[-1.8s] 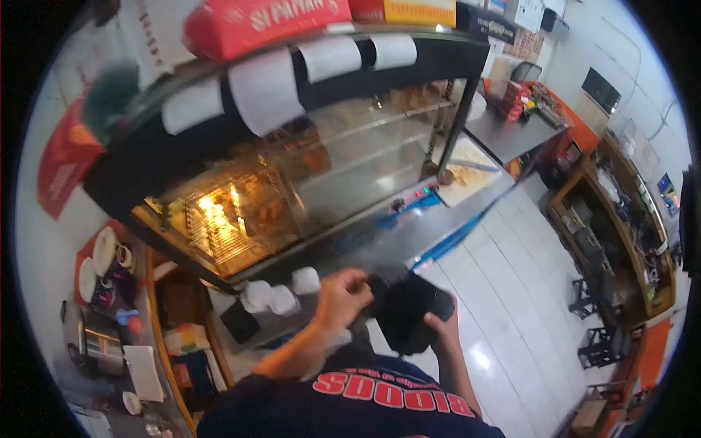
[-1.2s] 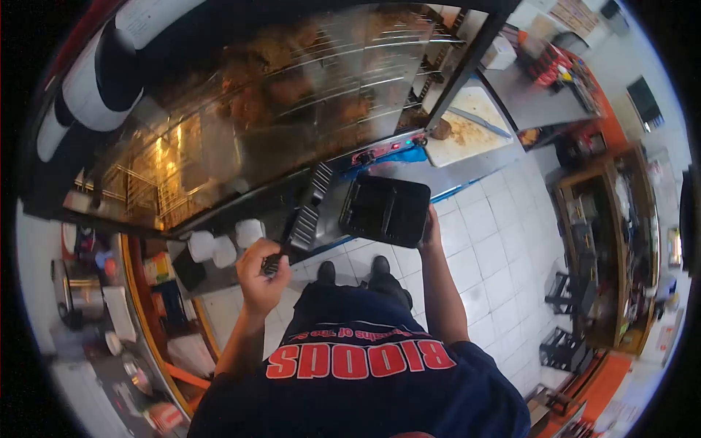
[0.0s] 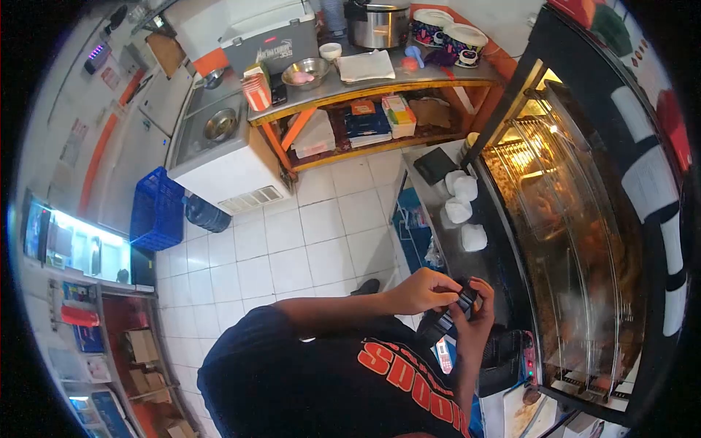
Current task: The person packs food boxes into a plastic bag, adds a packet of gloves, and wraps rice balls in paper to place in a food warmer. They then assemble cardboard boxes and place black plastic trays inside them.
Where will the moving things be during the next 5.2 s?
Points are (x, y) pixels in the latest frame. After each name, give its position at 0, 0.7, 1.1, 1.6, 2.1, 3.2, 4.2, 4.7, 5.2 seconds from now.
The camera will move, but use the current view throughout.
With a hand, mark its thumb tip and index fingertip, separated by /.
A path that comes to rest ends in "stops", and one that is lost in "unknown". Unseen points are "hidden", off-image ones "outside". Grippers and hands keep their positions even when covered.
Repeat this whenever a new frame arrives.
stack of black plastic trays: (451, 314) (455, 295) (481, 342) (473, 392) (497, 368) (454, 432) (491, 431) (486, 427) (492, 430)
black plastic compartment tray: (502, 359) (502, 359) (502, 359) (502, 359) (482, 344) (519, 398) stops
left hand: (454, 297)/(459, 291) (452, 279)/(462, 276) (470, 277)/(481, 275) (458, 273)/(471, 275) (462, 342)/(465, 344) (508, 356)/(513, 361) (488, 417)/(487, 419) (490, 410)/(487, 413) (489, 414)/(490, 414)
right hand: (450, 304)/(472, 285) (450, 292)/(478, 279) (500, 358)/(517, 358) (486, 421)/(494, 419) (500, 390)/(500, 398) outside outside/(521, 427) (489, 434)/(517, 424) (488, 437)/(519, 430)

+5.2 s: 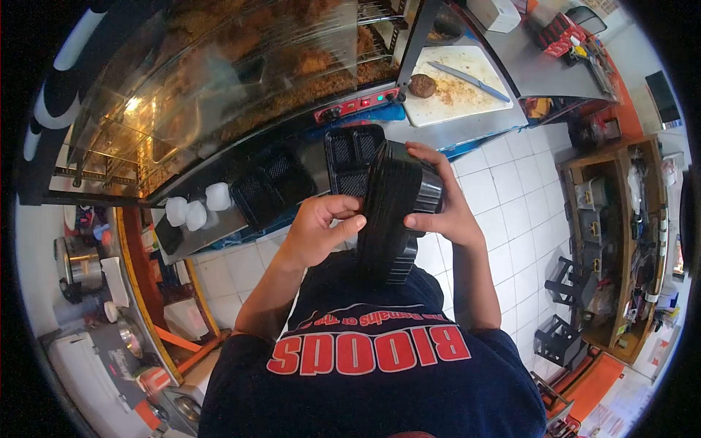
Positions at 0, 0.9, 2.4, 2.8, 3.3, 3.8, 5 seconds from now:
stack of black plastic trays: (396, 211) (407, 206) (129, 350) (107, 365) (111, 367) (106, 357) hidden
black plastic compartment tray: hidden hidden (207, 360) (199, 433) hidden hidden outside
left hand: (361, 223)/(367, 216) (379, 216)/(372, 204) (180, 411)/(177, 412) outside unknown
right hand: (403, 226)/(413, 151) (398, 192)/(418, 152) (127, 333)/(128, 329) (102, 345)/(102, 343) stops

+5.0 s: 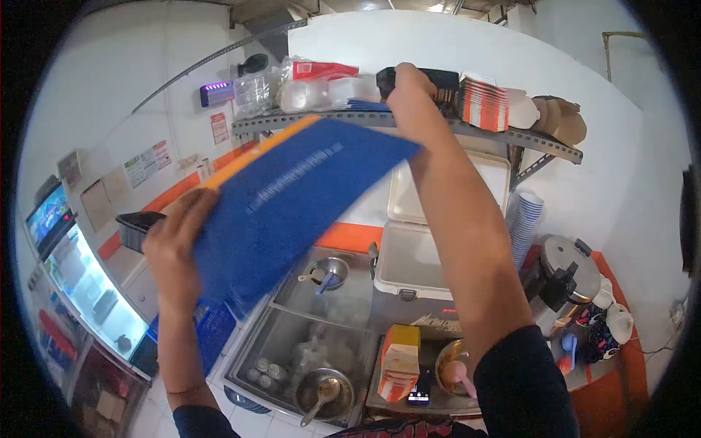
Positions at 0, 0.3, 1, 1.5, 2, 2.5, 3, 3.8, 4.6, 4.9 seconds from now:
stack of black plastic trays: (427, 88) (401, 101) hidden hidden hidden hidden hidden hidden hidden hidden
black plastic compartment tray: (142, 231) (200, 245) (275, 358) (273, 365) stops
blue and orange cardboard box: (294, 203) (337, 274) (398, 367) (386, 369) (352, 362) (353, 375) (359, 380) (300, 370) (373, 359) (458, 425)
blue and orange cardboard box: hidden hidden hidden hidden (400, 360) (386, 370) (385, 365) (314, 359) (412, 355) (491, 432)
blue and orange cardboard box: hidden hidden hidden hidden hidden (413, 372) (406, 365) (349, 98) (391, 134) hidden
left hand: (207, 225)/(210, 191) (265, 272)/(272, 245) (290, 361)/(286, 359) (301, 366)/(290, 354) (331, 367)/(330, 358) (339, 376)/(348, 369) (345, 382)/(353, 378) (287, 379)/(300, 375) (354, 367)/(356, 356) (437, 415)/(438, 401)
right hand: (402, 70)/(421, 92) (397, 189)/(392, 182) (426, 365)/(440, 343) (408, 368)/(420, 350) (399, 365)/(399, 354) (397, 388)/(401, 373) (404, 379)/(406, 373) (407, 85)/(406, 75) (471, 254)/(468, 241) outside

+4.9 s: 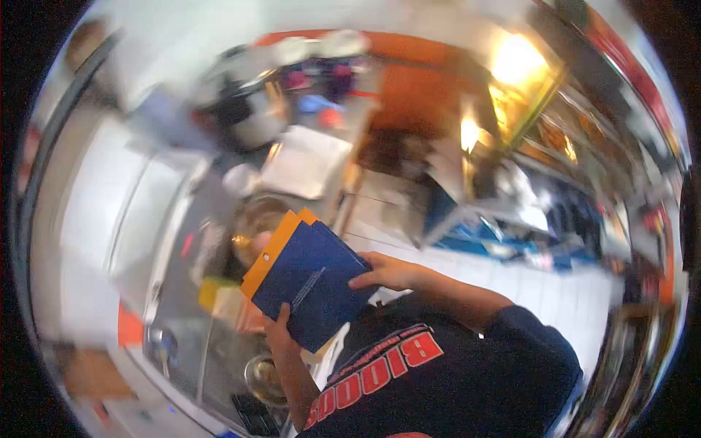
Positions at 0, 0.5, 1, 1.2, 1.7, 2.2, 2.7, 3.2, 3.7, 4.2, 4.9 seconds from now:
black plastic compartment tray: hidden (588, 232) (588, 232) (588, 232) (588, 232) (588, 232) (588, 232) (588, 232) (588, 232) (587, 235) (614, 242)
blue and orange cardboard box: (307, 285) (553, 249) (569, 219) (598, 226) (628, 226) (643, 231) (644, 230) (643, 219) (623, 222) (602, 226) (619, 221)
blue and orange cardboard box: (334, 246) (555, 254) (606, 263) (618, 262) (624, 228) (623, 218) stops
left hand: (287, 304)/(275, 294) (516, 245)/(511, 239) (538, 220)/(533, 211) (569, 224)/(569, 215) (614, 221)/(609, 211) (623, 225)/(620, 226) (621, 215)/(618, 217) (632, 198)/(629, 196) (593, 228)/(585, 214) (582, 239)/(576, 230) (599, 232)/(593, 220)
right hand: (350, 286)/(336, 269) (567, 280)/(560, 270) (610, 279)/(609, 278) (620, 272)/(619, 271) (627, 233)/(626, 236) (637, 231)/(638, 226) (637, 241)/(637, 229) (630, 226)/(629, 224) (627, 224)/(625, 222) (602, 235)/(603, 228) (629, 239)/(629, 239)

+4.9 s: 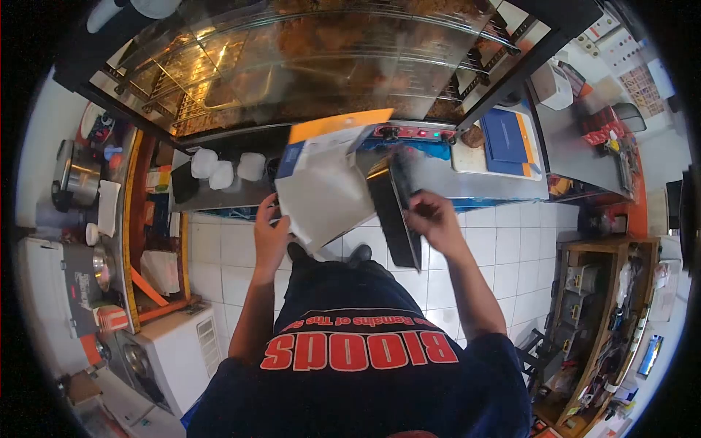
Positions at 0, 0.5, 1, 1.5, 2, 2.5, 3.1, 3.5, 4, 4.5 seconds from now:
black plastic compartment tray: (395, 211) (361, 196) (355, 202) (414, 179) stops
blue and orange cardboard box: (326, 186) (346, 183) (357, 181) (414, 169) (419, 158) stops
blue and orange cardboard box: (507, 139) (507, 139) (507, 139) (507, 139) (509, 138) (541, 141) (478, 194) (380, 192) (255, 211) (244, 243)
left hand: (286, 217)/(278, 195) (304, 209)/(297, 187) (330, 213)/(332, 194) (377, 190)/(362, 166) (399, 219)/(407, 199) (435, 208)/(444, 188) (468, 189)/(461, 184) (343, 205)/(339, 201) (161, 223)/(156, 211) (228, 273)/(212, 251)
right hand: (400, 217)/(410, 215) (367, 207)/(372, 196) (357, 212)/(366, 199) (443, 187)/(450, 176) (513, 155)/(515, 165) (548, 155)/(550, 158) (479, 207)/(537, 191) (390, 197)/(469, 159) (322, 202)/(331, 187) (275, 238)/(279, 233)

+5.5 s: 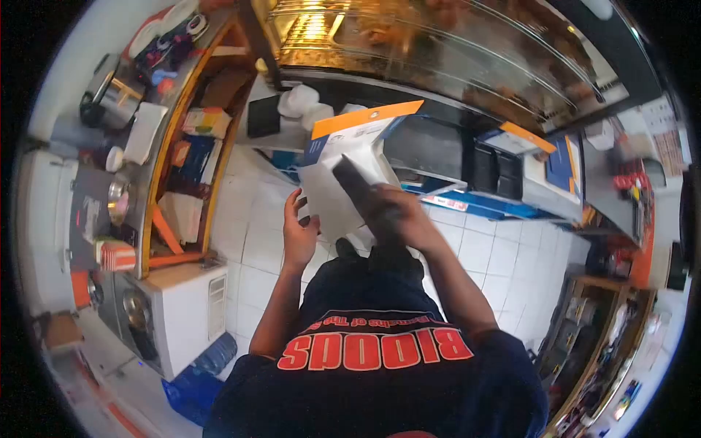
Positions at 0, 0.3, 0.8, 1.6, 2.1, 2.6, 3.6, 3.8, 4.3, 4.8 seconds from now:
black plastic compartment tray: (370, 208) (361, 201) (373, 180) (390, 164) (411, 163) (435, 157) (450, 153) (451, 149) stops
blue and orange cardboard box: (348, 170) (386, 173) (381, 164) (390, 148) (413, 142) (443, 138) (455, 137) stops
blue and orange cardboard box: (562, 163) (562, 163) (562, 163) (562, 163) (562, 163) (562, 163) (562, 163) (562, 163) (562, 163) (587, 166)
left hand: (314, 218)/(300, 191) (343, 216)/(331, 184) (349, 204)/(337, 180) (346, 179)/(351, 167) (369, 167)/(362, 151) (409, 175)/(400, 149) (427, 160)/(414, 145) (428, 153)/(413, 141) (484, 186)/(483, 163) (551, 186)/(558, 170)
right hand: (377, 203)/(375, 193) (372, 180)/(378, 167) (378, 178)/(384, 168) (450, 185)/(446, 167) (462, 186)/(458, 181) (474, 181)/(473, 171) (487, 193)/(494, 178) (482, 184)/(489, 171) (562, 178)/(562, 186) (585, 171)/(587, 179)

